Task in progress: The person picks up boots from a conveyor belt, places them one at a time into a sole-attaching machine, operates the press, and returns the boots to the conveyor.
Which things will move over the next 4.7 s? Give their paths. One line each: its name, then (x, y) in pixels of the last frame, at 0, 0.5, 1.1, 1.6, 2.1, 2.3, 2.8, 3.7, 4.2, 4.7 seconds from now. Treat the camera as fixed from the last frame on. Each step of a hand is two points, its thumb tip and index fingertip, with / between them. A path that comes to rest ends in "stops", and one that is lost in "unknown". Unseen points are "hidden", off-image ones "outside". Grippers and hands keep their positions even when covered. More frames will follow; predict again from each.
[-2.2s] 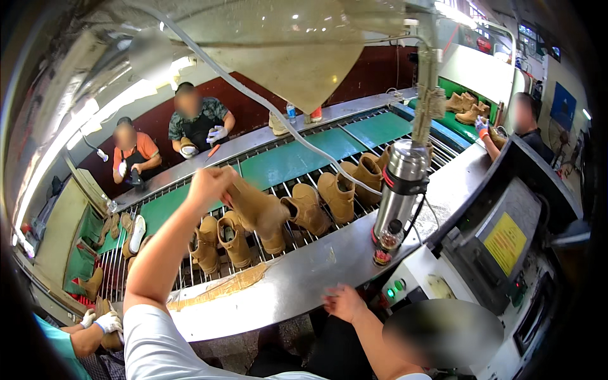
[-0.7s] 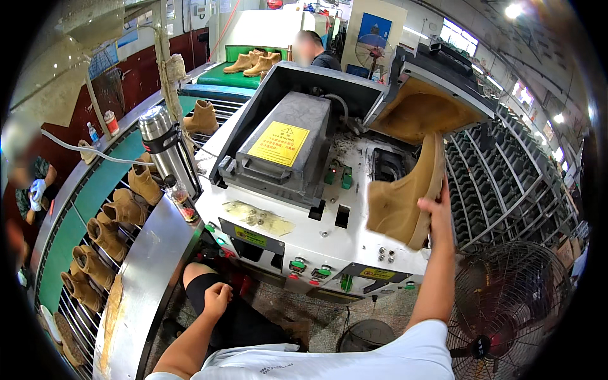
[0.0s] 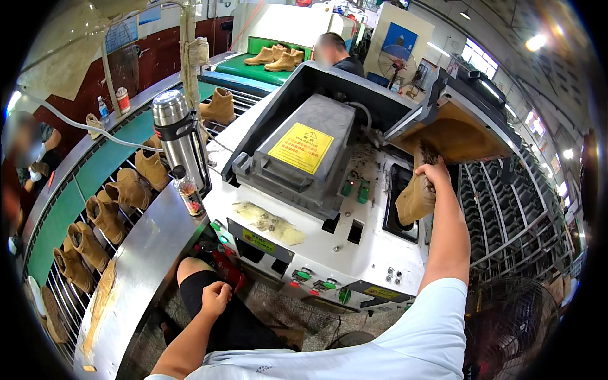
tan suede boot: hidden (309, 153) (309, 153) (309, 153) (309, 153) (309, 153) (307, 150) (132, 248) (74, 313) (68, 279)
left hand: (227, 285)/(230, 291) (227, 285)/(231, 290) (230, 284)/(233, 289) (282, 298)/(281, 295) (273, 287)/(275, 288) (192, 277)/(195, 278) (141, 288)/(146, 290) (114, 286)/(126, 257) (77, 329)/(74, 320) (78, 286)/(66, 285)
right hand: (421, 172)/(440, 155) (413, 181)/(438, 162) (401, 203)/(414, 184) (414, 288)/(415, 290) (370, 306)/(370, 311) (309, 272)/(315, 268) (301, 144)/(331, 125) (169, 271)/(172, 239) (201, 287)/(202, 282) (209, 296)/(208, 293)

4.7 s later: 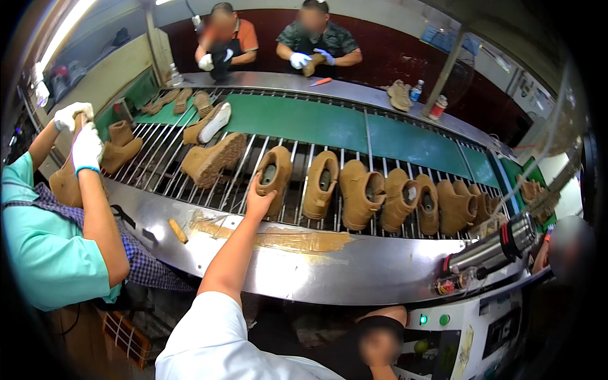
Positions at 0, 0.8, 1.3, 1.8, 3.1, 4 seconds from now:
tan suede boot: (213, 160) (212, 157) (223, 169) (228, 160) (242, 228) (462, 373)
left hand: (272, 193)/(259, 174) (210, 170)/(198, 167) (215, 175)/(213, 172) (186, 197)/(188, 195) (219, 179)/(212, 197) (369, 313)/(358, 315)
right hand: (367, 339)/(370, 337) (373, 338)/(373, 338) (370, 333)/(372, 333) (359, 343)/(360, 342) (352, 343)/(351, 334) outside/(478, 377)

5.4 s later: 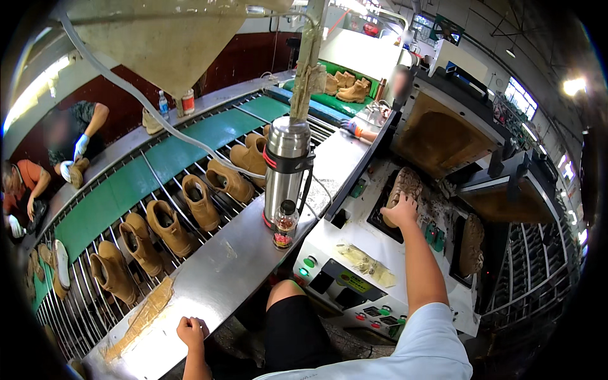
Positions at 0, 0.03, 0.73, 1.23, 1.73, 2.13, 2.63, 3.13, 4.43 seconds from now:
tan suede boot: (471, 244) (471, 244) (471, 244) (470, 247) (475, 240) (477, 297) (208, 294) (95, 301) (106, 277)
tan suede boot: hidden hidden hidden hidden hidden hidden (46, 209) (46, 209) (89, 235)
left hand: (191, 318)/(192, 326) (190, 317)/(192, 325) (260, 292)/(257, 283) (276, 304)/(278, 306) (173, 313)/(172, 311) (205, 312)/(203, 310) (182, 340)/(190, 309) (100, 312)/(95, 307) (108, 244)/(104, 254)
right hand: (385, 206)/(403, 192) (386, 209)/(403, 193) (431, 263)/(435, 260) (468, 275)/(483, 266) (475, 256)/(497, 243) (452, 295)/(457, 291) (246, 366)/(232, 338) (274, 315)/(272, 300) (272, 296)/(277, 286)

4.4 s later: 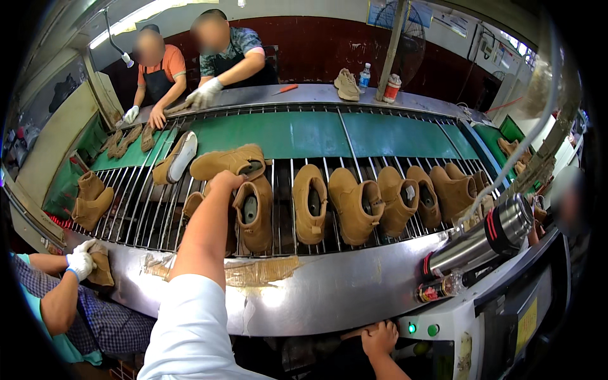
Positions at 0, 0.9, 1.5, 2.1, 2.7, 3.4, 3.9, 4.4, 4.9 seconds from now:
left hand: (240, 178)/(228, 183) outside outside outside (369, 378)/(363, 378) (367, 379)/(360, 378) outside outside (306, 307)/(290, 294)
right hand: (367, 330)/(379, 324) (379, 373)/(333, 364) unknown

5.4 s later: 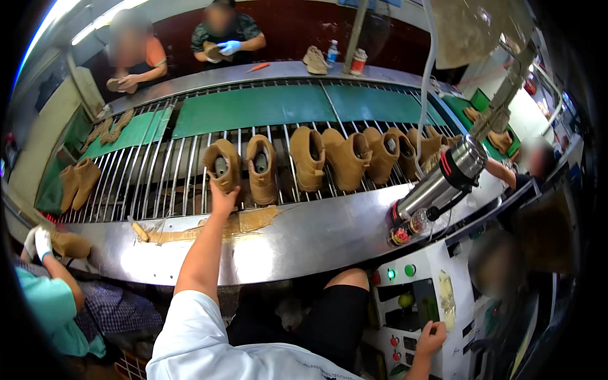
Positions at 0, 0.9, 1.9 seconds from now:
tan suede boot: (494, 264) (488, 261) (475, 278)
left hand: (237, 187)/(215, 174) (246, 244)/(247, 245) (304, 273)/(305, 269)
right hand: (431, 323)/(432, 330) (492, 249)/(500, 240) (440, 294)/(459, 283)

